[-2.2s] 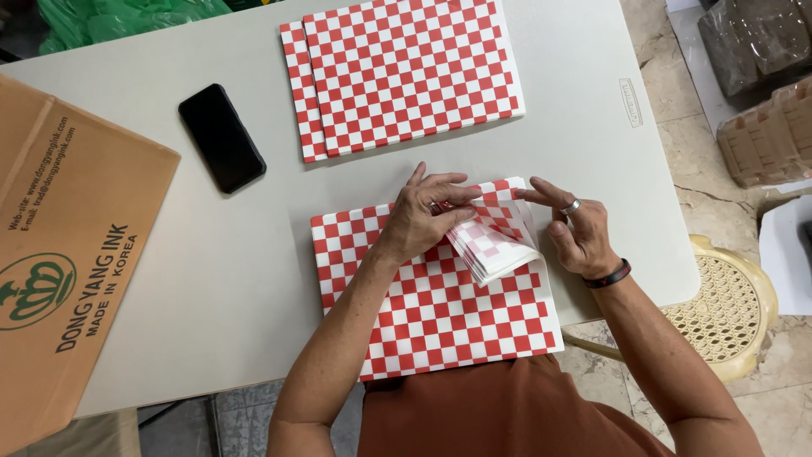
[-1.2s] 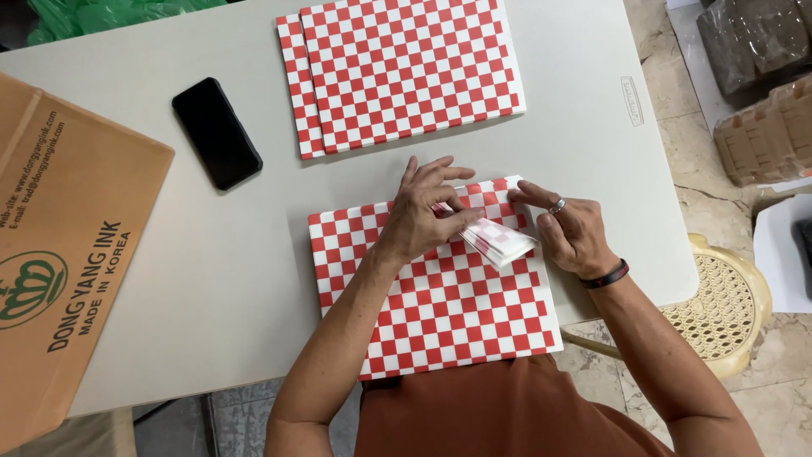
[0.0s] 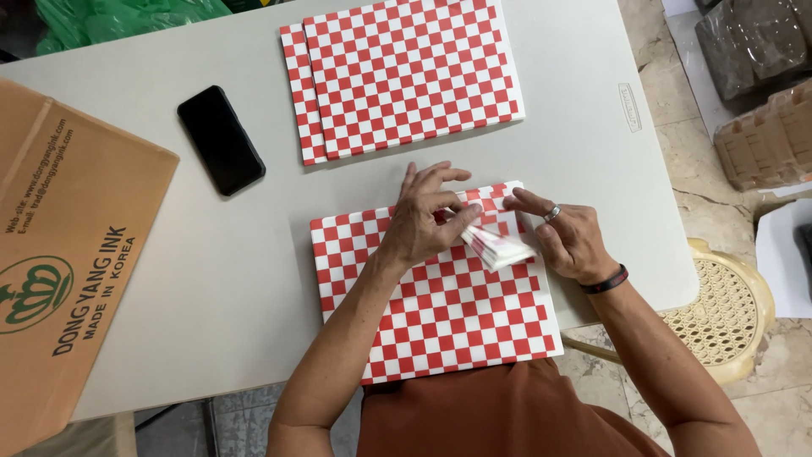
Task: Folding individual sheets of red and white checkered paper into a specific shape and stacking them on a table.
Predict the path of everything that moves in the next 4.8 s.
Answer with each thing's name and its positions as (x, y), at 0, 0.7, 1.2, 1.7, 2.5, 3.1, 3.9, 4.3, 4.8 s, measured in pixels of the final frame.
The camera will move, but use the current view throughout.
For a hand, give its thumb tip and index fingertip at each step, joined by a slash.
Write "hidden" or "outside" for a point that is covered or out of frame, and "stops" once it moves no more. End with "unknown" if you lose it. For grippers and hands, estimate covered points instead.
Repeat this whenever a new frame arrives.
left hand: (480, 211)/(464, 218) (481, 211)/(461, 224) (480, 219)/(476, 199) (482, 212)/(465, 220) (476, 203)/(458, 225) (473, 227)/(484, 187) (366, 229)/(383, 206) (323, 138)/(313, 107) (342, 136)/(334, 126)
right hand: (547, 228)/(515, 189) (547, 227)/(520, 187) (573, 227)/(541, 180) (553, 228)/(524, 185) (555, 221)/(529, 179) (539, 249)/(546, 170) (477, 196)/(497, 201) (527, 84)/(532, 92) (504, 88)/(513, 91)

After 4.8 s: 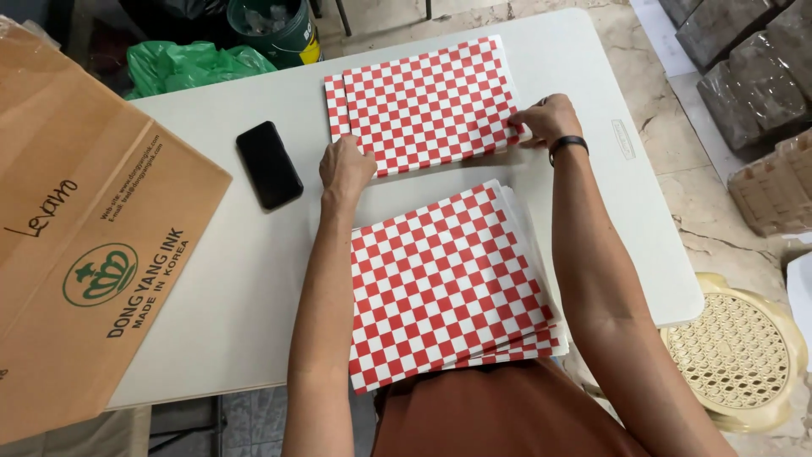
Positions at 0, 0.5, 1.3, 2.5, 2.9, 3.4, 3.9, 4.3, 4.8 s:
batch of red and white checkered paper sheets: (441, 286) (441, 286) (441, 286) (434, 273) (440, 279) (435, 269) (444, 269) (451, 270) (449, 280)
batch of red and white checkered paper sheets: (431, 107) (437, 106) (450, 116) stops
left hand: (370, 157)/(364, 150) (366, 153)/(359, 145) (313, 238)/(283, 236) (340, 264)/(335, 266) (339, 271)/(339, 268) (346, 250)/(339, 241) (466, 203)/(472, 165) (489, 199)/(507, 170) (467, 207)/(490, 206)
right hand: (509, 121)/(517, 123) (517, 121)/(527, 122) (532, 168)/(543, 187) (493, 186)/(523, 195) (494, 194)/(507, 194) (518, 161)/(514, 182) (584, 130)/(564, 137) (570, 135)/(555, 145) (555, 141)/(546, 139)

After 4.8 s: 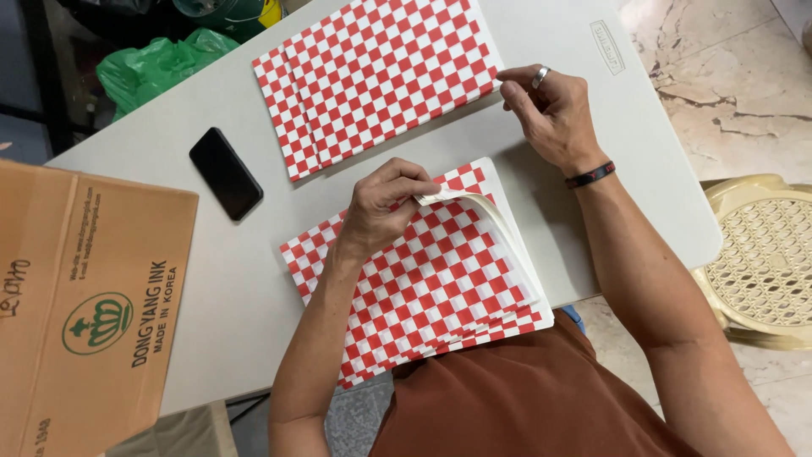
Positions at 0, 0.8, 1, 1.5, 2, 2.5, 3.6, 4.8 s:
batch of red and white checkered paper sheets: (412, 277) (406, 281) (404, 280) (404, 279) (404, 279) (405, 287) (389, 248) (312, 89)
left hand: (417, 191)/(438, 188) (424, 201)/(432, 200) (425, 199)/(436, 195) (429, 194)/(429, 161) (360, 219)/(362, 197) (300, 281)/(256, 238) (306, 292)/(297, 268) (262, 123)/(258, 113)
right hand: (506, 86)/(500, 82) (457, 192)/(455, 187) (468, 146)/(458, 119) (449, 198)/(466, 196) (436, 199)/(452, 202) (484, 202)/(485, 206) (544, 203)/(545, 189) (372, 35)/(382, 35)

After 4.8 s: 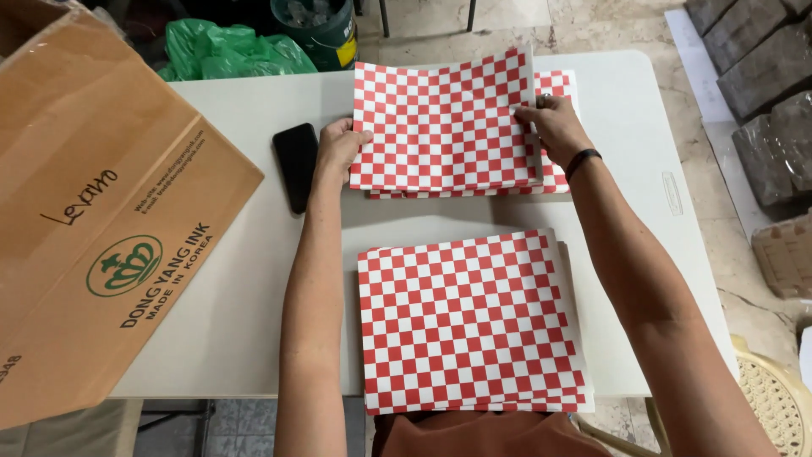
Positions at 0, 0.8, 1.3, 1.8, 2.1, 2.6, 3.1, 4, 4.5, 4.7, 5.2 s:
left hand: (375, 135)/(372, 125) (371, 130)/(368, 129) (375, 126)/(368, 128) (375, 128)/(370, 128) (379, 146)/(376, 137) (371, 150)/(366, 144) (363, 243)/(342, 219) (400, 311)/(369, 290) stops
right hand: (509, 107)/(514, 111) (513, 111)/(515, 111) (517, 109)/(520, 110) (516, 111)/(521, 113) (523, 121)/(522, 123) (516, 127)/(537, 125) (584, 198)/(595, 208) (565, 289)/(576, 275) (565, 294)/(580, 274) (565, 292)/(577, 270) (560, 286)/(576, 271)

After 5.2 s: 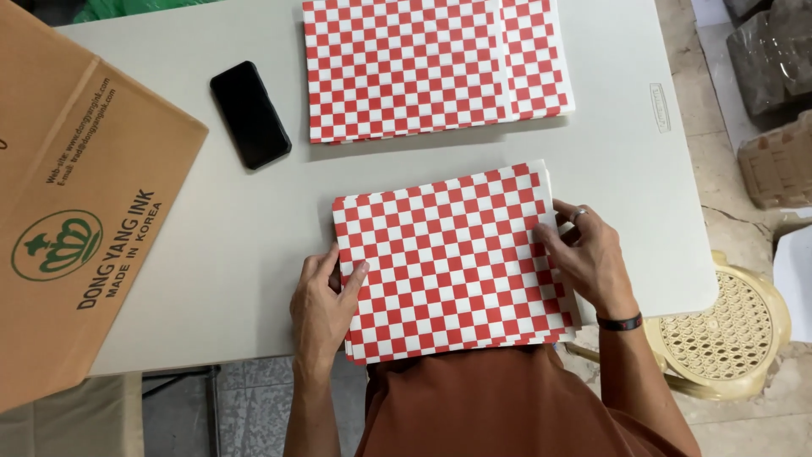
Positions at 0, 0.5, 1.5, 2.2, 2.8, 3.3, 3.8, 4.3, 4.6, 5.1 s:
batch of red and white checkered paper sheets: (453, 264) (448, 269) (440, 277) (474, 254) (477, 246) (455, 274) (452, 270) stops
left hand: (366, 265)/(334, 247) (371, 256)/(337, 240) (371, 260)/(354, 233) (364, 288)/(355, 251) (358, 287)/(352, 257) (357, 279)/(314, 225) (515, 187)/(500, 164) (509, 195)/(507, 175) (506, 201)/(507, 189) (503, 205)/(517, 193)
right hand: (537, 226)/(554, 208) (541, 246)/(533, 218) (524, 314)/(487, 305) (600, 255)/(619, 261) (587, 241)/(581, 241) (528, 246)/(540, 241) (543, 221)/(550, 186) (550, 215)/(543, 184) (580, 198)/(586, 169) (564, 208)/(564, 179)

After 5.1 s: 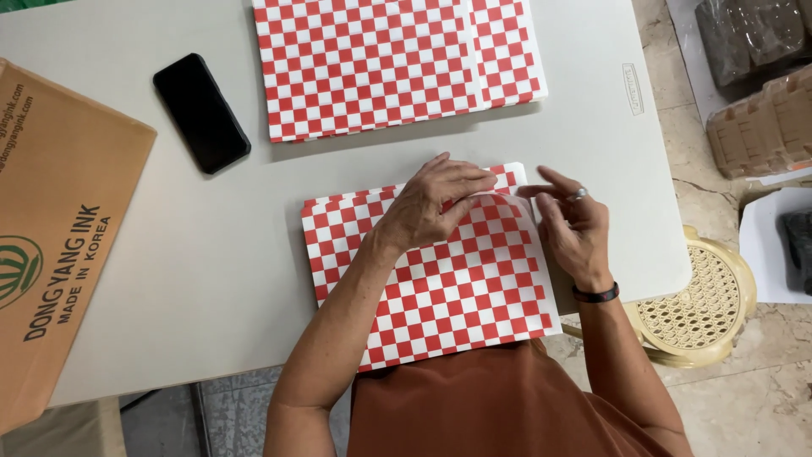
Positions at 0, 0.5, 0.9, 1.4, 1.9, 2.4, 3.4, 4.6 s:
left hand: (480, 199)/(493, 185) (460, 202)/(470, 209) (455, 173)/(464, 188) (461, 182)/(442, 223) (469, 199)/(456, 184) (466, 197)/(446, 212) (465, 205)/(465, 185) (467, 192)/(449, 214)
right hand: (542, 199)/(541, 169) (512, 195)/(512, 192) (516, 203)/(512, 213) (517, 210)/(501, 177) (558, 229)/(510, 182) (537, 211)/(509, 171) (562, 216)/(525, 171) (543, 204)/(510, 167)

